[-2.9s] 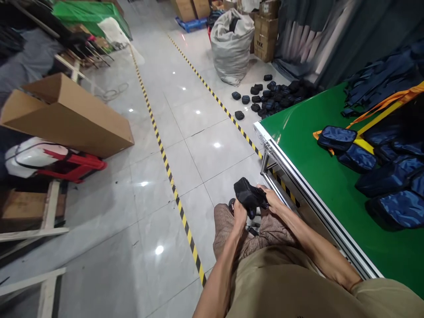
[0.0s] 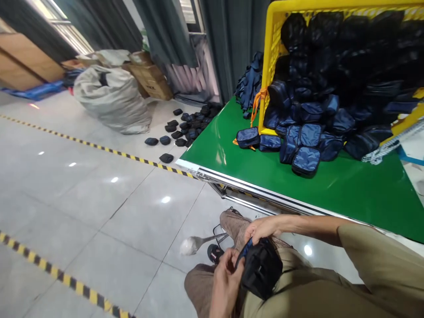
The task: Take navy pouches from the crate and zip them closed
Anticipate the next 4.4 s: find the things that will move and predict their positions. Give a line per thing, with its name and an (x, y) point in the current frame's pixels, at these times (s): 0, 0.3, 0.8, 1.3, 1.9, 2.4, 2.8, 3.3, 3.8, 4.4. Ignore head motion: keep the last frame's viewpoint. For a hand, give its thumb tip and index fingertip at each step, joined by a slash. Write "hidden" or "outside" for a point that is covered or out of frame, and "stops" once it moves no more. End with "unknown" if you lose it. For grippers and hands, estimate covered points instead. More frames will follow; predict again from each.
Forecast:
dark navy zip pouch: (261, 268) (257, 256) (249, 232) hidden hidden hidden hidden hidden hidden hidden
dark navy zip pouch: (290, 145) (290, 145) (290, 145) (290, 145) (278, 149) (241, 236) (234, 231) (243, 239) (241, 233) (239, 228)
left hand: (245, 254)/(238, 267) (236, 253)/(239, 238) (226, 236)/(228, 234) unknown
right hand: (253, 250)/(247, 247) (249, 231)/(253, 229) (239, 209)/(241, 209) (282, 142)/(290, 134) (276, 155)/(285, 145) (268, 232)/(260, 225) (246, 226)/(245, 228) (235, 232)/(247, 236) (247, 210)/(257, 215) (234, 217)/(240, 215)

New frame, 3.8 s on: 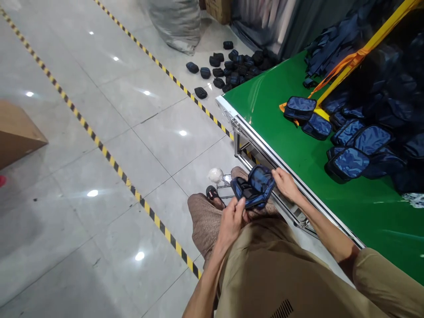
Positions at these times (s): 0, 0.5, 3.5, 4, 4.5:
dark navy zip pouch: (253, 188) (255, 184) (219, 178) (219, 177) (217, 183)
left hand: (250, 200)/(248, 212) (257, 207)/(259, 200) (210, 177)/(214, 186) unknown
right hand: (268, 174)/(275, 183) (260, 172)/(263, 174) (219, 164)/(228, 175) (222, 176)/(231, 180) (222, 166)/(230, 175)

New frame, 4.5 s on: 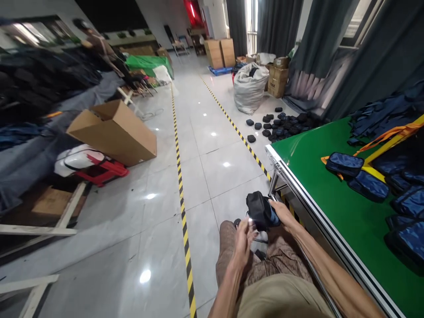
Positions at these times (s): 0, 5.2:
dark navy zip pouch: (344, 164) (331, 156)
right hand: (266, 198)/(271, 207) (341, 160)/(339, 163)

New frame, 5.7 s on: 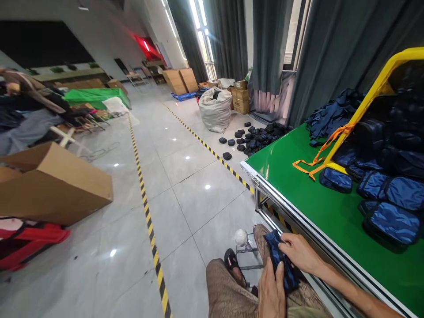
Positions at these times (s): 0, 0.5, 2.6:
dark navy zip pouch: (281, 259) (269, 258) (246, 246)
left hand: (280, 272)/(274, 259) (260, 248)/(268, 255) (226, 227)/(233, 242)
right hand: (279, 245)/(290, 252) (274, 255)/(275, 256) (242, 211)/(254, 224)

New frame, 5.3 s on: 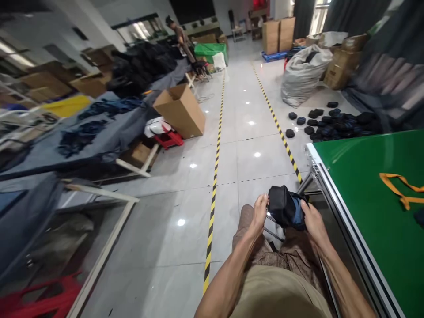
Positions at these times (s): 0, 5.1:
left hand: (268, 194)/(271, 201) (298, 187)/(315, 188)
right hand: (300, 200)/(296, 206) (419, 254)/(420, 268)

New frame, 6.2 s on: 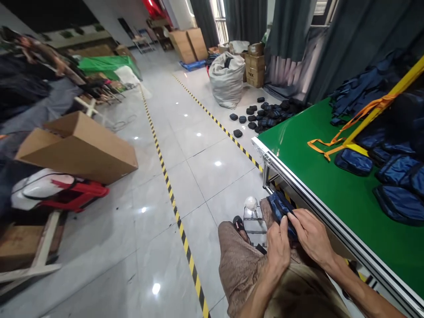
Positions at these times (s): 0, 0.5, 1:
dark navy zip pouch: (283, 213) (294, 206) (243, 206)
left hand: (284, 221)/(292, 227) (299, 237)/(301, 222) (223, 214)/(227, 219)
right hand: (292, 215)/(288, 220) (305, 199)/(311, 197) (236, 217)/(239, 226)

